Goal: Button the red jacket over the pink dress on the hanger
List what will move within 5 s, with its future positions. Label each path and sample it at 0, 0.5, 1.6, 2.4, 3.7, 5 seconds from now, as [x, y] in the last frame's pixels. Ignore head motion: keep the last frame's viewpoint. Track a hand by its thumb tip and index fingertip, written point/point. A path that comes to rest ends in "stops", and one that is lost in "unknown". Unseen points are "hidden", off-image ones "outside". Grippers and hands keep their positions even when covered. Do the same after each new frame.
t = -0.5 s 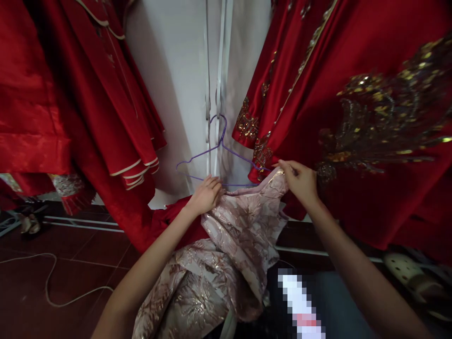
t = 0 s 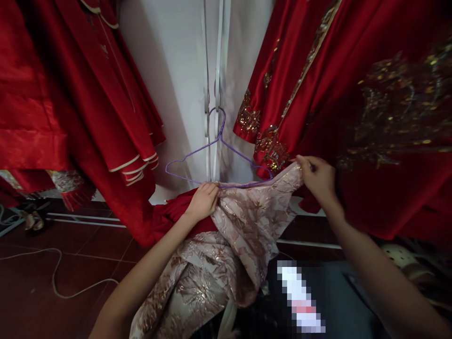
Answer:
red jacket with flower buttons: [173, 215] [173, 215] [173, 215] [173, 215] [175, 222] [187, 200]
purple wire hanger: [220, 154] [220, 154] [222, 152] [235, 151] [231, 153] [231, 154]
left hand: [219, 196]/[222, 193] [223, 199]/[225, 198] [228, 197]/[230, 197] [179, 181]/[180, 184] [177, 195]/[173, 198] [188, 152]/[188, 156]
right hand: [300, 159]/[292, 160] [282, 154]/[279, 157] [286, 153]/[285, 152] [268, 152]/[267, 156] [264, 156]/[262, 166] [239, 171]/[243, 177]

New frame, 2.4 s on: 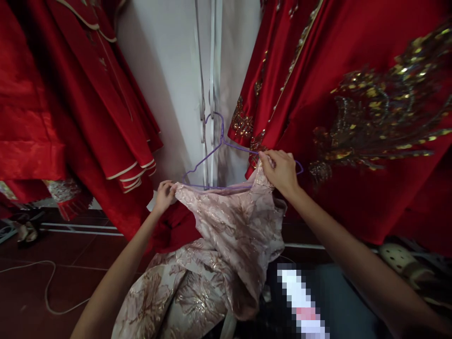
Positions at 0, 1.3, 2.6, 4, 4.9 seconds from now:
pink floral brocade dress: [220, 256] [217, 255] [220, 254] [207, 276] [207, 276]
red jacket with flower buttons: [177, 228] [172, 227] [182, 204] [210, 174] [221, 178]
purple wire hanger: [227, 156] [223, 158] [222, 159] [218, 144] [218, 144]
left hand: [177, 186]/[177, 188] [174, 200]/[170, 203] [184, 157]/[184, 162] [185, 169]/[185, 175] [193, 174]/[195, 178]
right hand: [260, 156]/[260, 160] [257, 160]/[255, 169] [234, 175]/[238, 181] [285, 153]/[280, 151] [241, 176]/[245, 184]

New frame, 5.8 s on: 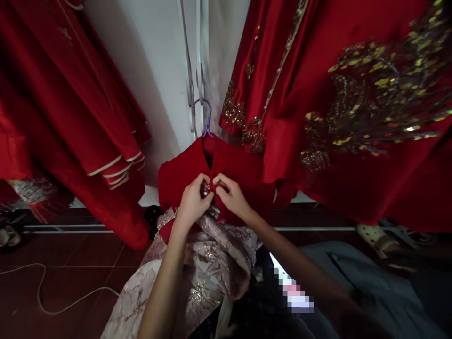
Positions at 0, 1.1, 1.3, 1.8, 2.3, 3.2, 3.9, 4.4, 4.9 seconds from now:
red jacket with flower buttons: [213, 179] [211, 180] [211, 179] [211, 181] [210, 181] [214, 182] [215, 184] [213, 190] [213, 190]
left hand: [213, 193]/[214, 185] [213, 198]/[215, 194] [212, 197]/[214, 194] [212, 198]/[214, 196] [212, 199]/[215, 198] [195, 221]/[191, 226] [219, 222]/[214, 206] [219, 223]/[219, 217] [211, 206]/[211, 205]
right hand: [217, 188]/[214, 188] [218, 191]/[213, 186] [217, 193]/[213, 184] [217, 194]/[212, 184] [216, 194]/[210, 183] [261, 190]/[257, 189] [258, 174]/[246, 176] [230, 234]/[220, 224] [211, 210]/[211, 209]

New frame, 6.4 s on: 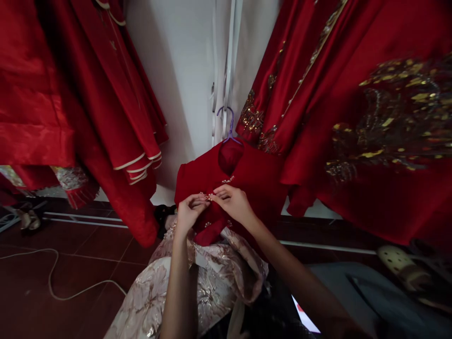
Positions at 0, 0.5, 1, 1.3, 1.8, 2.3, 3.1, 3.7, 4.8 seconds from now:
left hand: [209, 204]/[205, 198] [206, 203]/[205, 198] [205, 206]/[197, 195] [217, 241]/[211, 218] [210, 233]/[213, 226] [213, 233]/[214, 230] [204, 225]/[203, 225] [208, 225]/[204, 227] [208, 228]/[205, 229]
right hand: [212, 196]/[214, 194] [211, 197]/[212, 195] [220, 206]/[211, 200] [246, 218]/[238, 215] [235, 231]/[234, 227] [235, 239]/[231, 231] [211, 220]/[208, 216] [210, 223]/[210, 217] [210, 224]/[210, 221]

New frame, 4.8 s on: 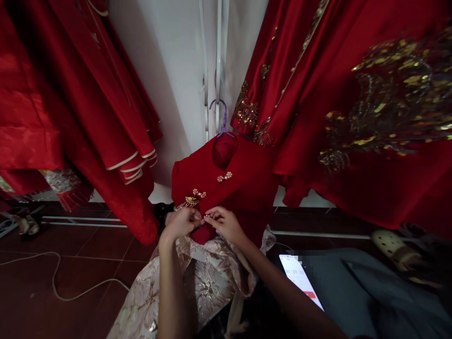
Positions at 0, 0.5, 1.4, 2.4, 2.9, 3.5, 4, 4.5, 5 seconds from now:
red jacket with flower buttons: [223, 190] [222, 190] [223, 189] [224, 190] [224, 190] [229, 191] [237, 191] stops
left hand: [204, 223]/[202, 224] [200, 225]/[203, 224] [207, 223]/[203, 221] [200, 189]/[206, 192] [204, 194]/[204, 189] [227, 176]/[228, 173] [229, 182]/[229, 178] [235, 179]/[233, 177] [234, 174]/[233, 173]
right hand: [206, 220]/[206, 216] [206, 221]/[205, 219] [214, 219]/[217, 213] [221, 229]/[224, 220] [220, 230]/[223, 221] [246, 246]/[246, 234] [273, 238]/[270, 228] [273, 239]/[260, 230] [255, 163]/[237, 159]

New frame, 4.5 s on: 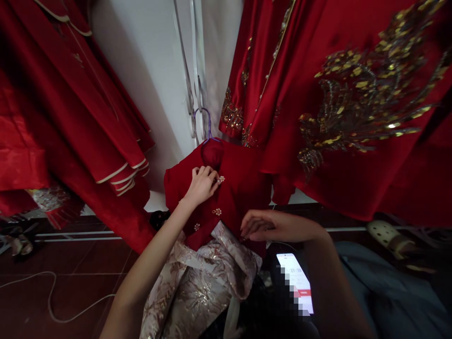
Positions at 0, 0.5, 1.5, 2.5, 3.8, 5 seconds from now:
pink floral brocade dress: [201, 279] [201, 279] [201, 279] [214, 246] [212, 255] [214, 249]
red jacket with flower buttons: [219, 196] [214, 198] [204, 168] [176, 222] stops
left hand: [221, 183]/[220, 181] [218, 179]/[218, 178] [162, 168]/[162, 165] [183, 166]/[182, 159] [193, 194]/[192, 194] [212, 197]/[210, 196]
right hand: [254, 240]/[244, 232] [235, 168]/[221, 164] [253, 154]/[255, 156] [255, 154]/[257, 161] [239, 186]/[242, 188] [272, 155]/[271, 156]

